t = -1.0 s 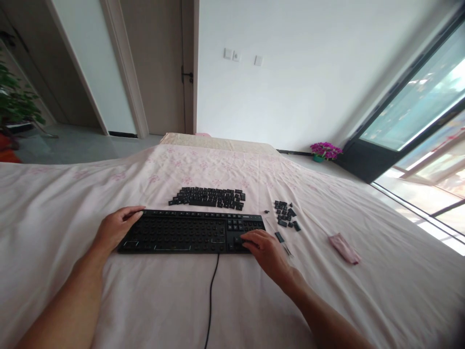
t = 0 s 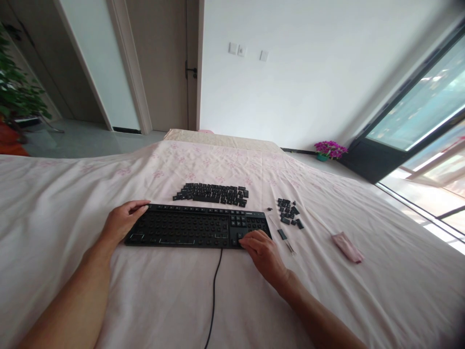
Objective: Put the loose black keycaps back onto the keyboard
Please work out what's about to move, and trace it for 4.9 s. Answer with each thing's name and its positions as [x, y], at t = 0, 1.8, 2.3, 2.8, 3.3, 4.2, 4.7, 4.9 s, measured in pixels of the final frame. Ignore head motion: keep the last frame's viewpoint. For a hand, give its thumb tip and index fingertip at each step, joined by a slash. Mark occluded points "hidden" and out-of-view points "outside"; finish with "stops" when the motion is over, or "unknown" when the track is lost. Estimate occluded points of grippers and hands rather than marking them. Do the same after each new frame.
black keycap: [270, 208] [270, 210] [270, 209] [263, 214] [246, 241] stops
right hand: [245, 244]/[239, 246] [274, 211]/[269, 209] [273, 211]/[269, 206] [264, 217]/[263, 214] [248, 244]/[247, 241] [250, 241]/[251, 251] stops

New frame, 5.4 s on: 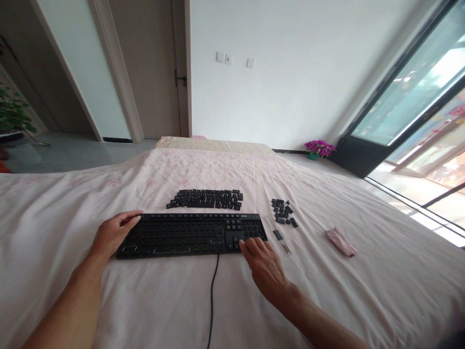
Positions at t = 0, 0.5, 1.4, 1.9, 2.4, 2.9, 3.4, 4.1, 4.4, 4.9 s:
right hand: [254, 255]/[240, 244] [255, 243]/[244, 237] [248, 236]/[241, 233] [246, 241]/[239, 239] [248, 236]/[240, 229] [244, 236]/[236, 230] [240, 232]/[234, 231] [243, 233]/[237, 232] [245, 235]/[239, 235] [244, 237]/[243, 238]

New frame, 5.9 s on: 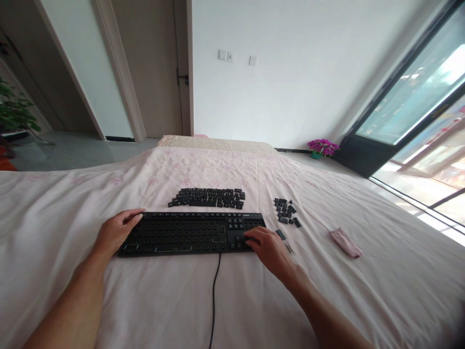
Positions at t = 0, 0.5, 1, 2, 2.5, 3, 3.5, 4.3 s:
right hand: [249, 241]/[243, 236] [247, 246]/[240, 245] [246, 244]/[242, 249] [262, 240]/[259, 220] [265, 233]/[265, 217] [270, 221]/[264, 211] [282, 195]/[280, 194] [276, 196]/[274, 197]

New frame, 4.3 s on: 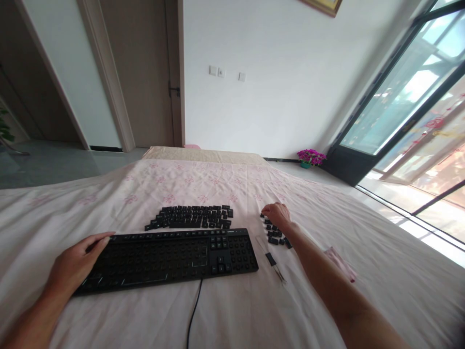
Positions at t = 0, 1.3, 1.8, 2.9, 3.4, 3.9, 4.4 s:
black keycap: [263, 214] [231, 236] stops
black keycap: [270, 218] [270, 218] [270, 218] [270, 218] [271, 214] [267, 214] [237, 237]
right hand: [264, 212]/[263, 213] [231, 237]/[228, 237] [232, 240]/[231, 244] [277, 216]/[273, 215] [271, 215]/[270, 214] [267, 215]/[265, 213] [238, 238]/[235, 237]

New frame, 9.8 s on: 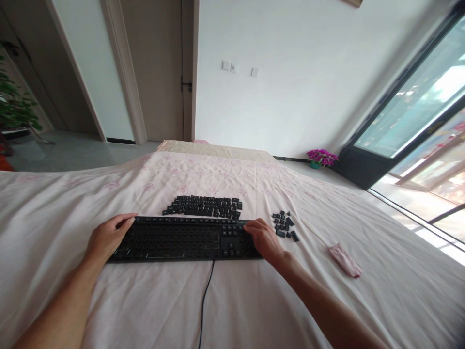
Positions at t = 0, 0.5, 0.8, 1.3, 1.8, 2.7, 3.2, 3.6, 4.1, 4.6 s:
black keycap: [282, 213] [282, 213] [282, 213] [284, 212] [282, 209] [251, 227] stops
right hand: [251, 231]/[241, 230] [277, 216]/[269, 213] [289, 211]/[285, 209] [286, 212]/[283, 211] [284, 211]/[281, 210] [254, 227]/[251, 227] [254, 228]/[248, 230] [263, 232]/[249, 231] [292, 212]/[291, 210] [289, 213]/[286, 211]

